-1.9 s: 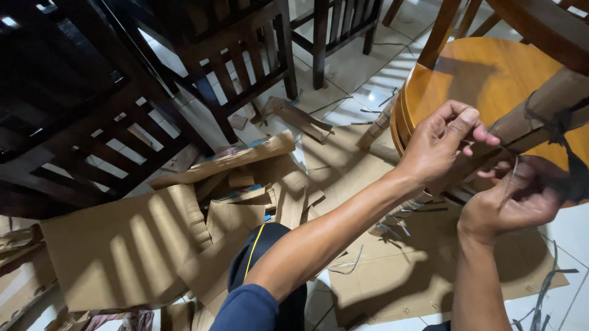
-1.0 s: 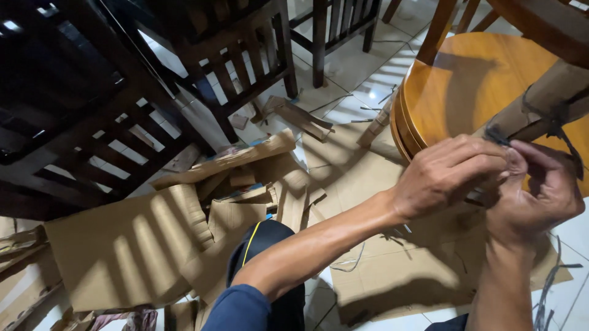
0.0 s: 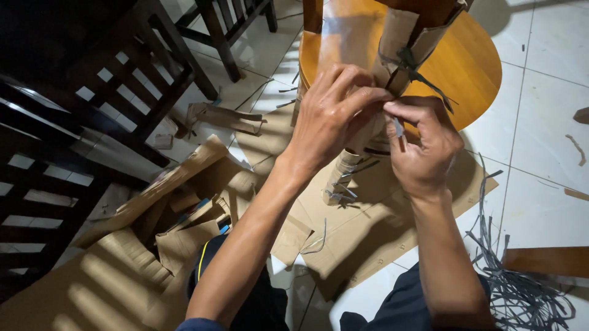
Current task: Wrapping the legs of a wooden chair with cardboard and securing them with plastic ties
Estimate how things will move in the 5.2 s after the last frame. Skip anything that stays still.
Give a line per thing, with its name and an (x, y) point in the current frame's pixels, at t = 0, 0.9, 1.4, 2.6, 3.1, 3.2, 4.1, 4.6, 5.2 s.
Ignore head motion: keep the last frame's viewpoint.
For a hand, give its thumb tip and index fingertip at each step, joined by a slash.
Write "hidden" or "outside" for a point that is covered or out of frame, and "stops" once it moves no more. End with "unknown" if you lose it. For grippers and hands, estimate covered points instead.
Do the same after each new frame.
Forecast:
dark gray plastic tie: (395, 120) (393, 100) (385, 90) (384, 90) (386, 91) (389, 91) (384, 87) (380, 91) (384, 79)
left hand: (377, 104)/(384, 93) (390, 103)/(385, 100) (374, 87)/(373, 86) (387, 100)/(375, 97) (382, 101)/(378, 101) (386, 101)/(377, 98) (380, 88)/(376, 90) (364, 91)/(359, 85) (363, 127)/(354, 87)
right hand: (388, 117)/(392, 107) (395, 95)/(398, 97) (403, 93)/(398, 103) (405, 97)/(404, 101) (420, 90)/(417, 95) (420, 92)/(419, 96) (415, 91)/(411, 101) (439, 100)/(431, 97) (381, 128)/(382, 122)

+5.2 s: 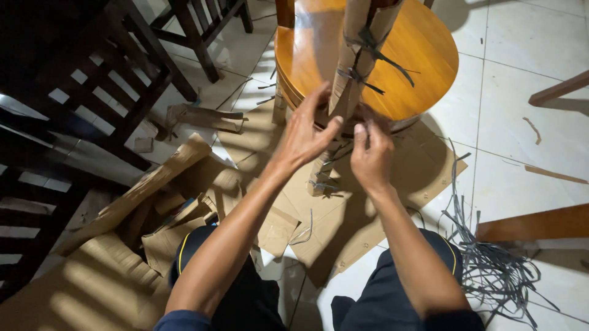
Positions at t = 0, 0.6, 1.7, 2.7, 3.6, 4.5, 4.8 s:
dark gray plastic tie: hidden hidden (497, 183) (472, 132) (321, 82) (330, 120) (340, 126)
left hand: (340, 120)/(329, 82) (367, 143)/(337, 100) (346, 227)/(351, 191) (324, 77)/(335, 59) (327, 80)/(333, 73) (327, 119)/(329, 114) (328, 132)/(331, 128)
right hand: (357, 120)/(358, 115) (313, 161)/(311, 146) (488, 207)/(487, 200) (471, 129)/(473, 133) (369, 90)/(365, 79) (359, 123)/(356, 116) (349, 121)/(345, 117)

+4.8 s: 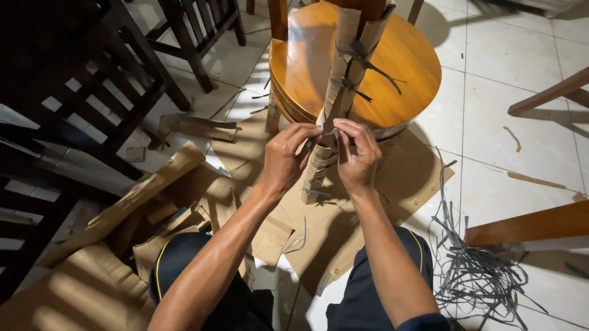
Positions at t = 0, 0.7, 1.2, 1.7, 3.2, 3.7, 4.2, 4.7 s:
dark gray plastic tie: (329, 132) (343, 140) (351, 141) (352, 145) (338, 112) (341, 119) stops
left hand: (318, 138)/(321, 134) (340, 138)/(340, 135) (338, 124)/(328, 122) (342, 125)/(344, 131) (306, 95)/(313, 102) (330, 127)/(334, 128) (354, 134)/(356, 130) (335, 119)/(336, 115)
right hand: (338, 127)/(333, 123) (339, 127)/(331, 118) (343, 127)/(341, 129) (343, 129)/(346, 136) (355, 119)/(347, 123) (346, 115)/(339, 110) (346, 121)/(344, 126) (346, 119)/(343, 119)

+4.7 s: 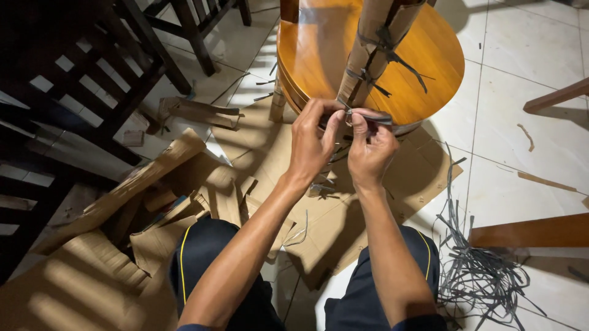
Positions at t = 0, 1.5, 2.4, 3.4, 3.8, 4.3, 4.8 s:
left hand: (343, 112)/(345, 108) (348, 116)/(348, 121) (342, 120)/(347, 110) (334, 117)/(328, 108) (258, 118)/(253, 110) (236, 145)/(234, 143) (262, 146)/(259, 142)
right hand: (355, 113)/(352, 113) (351, 116)/(350, 113) (354, 116)/(354, 117) (403, 104)/(395, 109) (335, 170)/(332, 174) (289, 270)/(290, 257) (286, 270)/(292, 262)

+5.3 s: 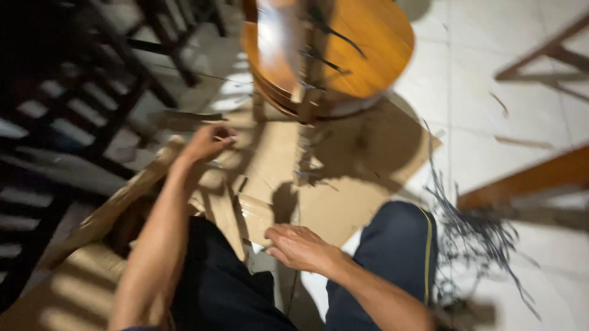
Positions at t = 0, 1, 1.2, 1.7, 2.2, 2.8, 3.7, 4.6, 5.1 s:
small folded cardboard strip: (153, 208) (153, 208) (153, 208) (153, 208) (153, 208) (160, 207) (186, 213) (186, 225) (164, 217)
left hand: (232, 142)/(234, 137) (229, 146)/(229, 142) (216, 150)/(217, 146) (151, 192)/(146, 190) (154, 223)/(162, 213) (184, 222)/(177, 221) (195, 228)/(177, 219) (208, 231)/(208, 225) (193, 164)/(194, 158)
right hand: (271, 251)/(274, 242) (270, 256)/(270, 244) (266, 261)/(264, 249) (269, 273)/(275, 270) (272, 272)/(277, 269) (280, 268)/(284, 263) (284, 265)/(286, 260) (282, 268)/(285, 262) (285, 237)/(282, 222)

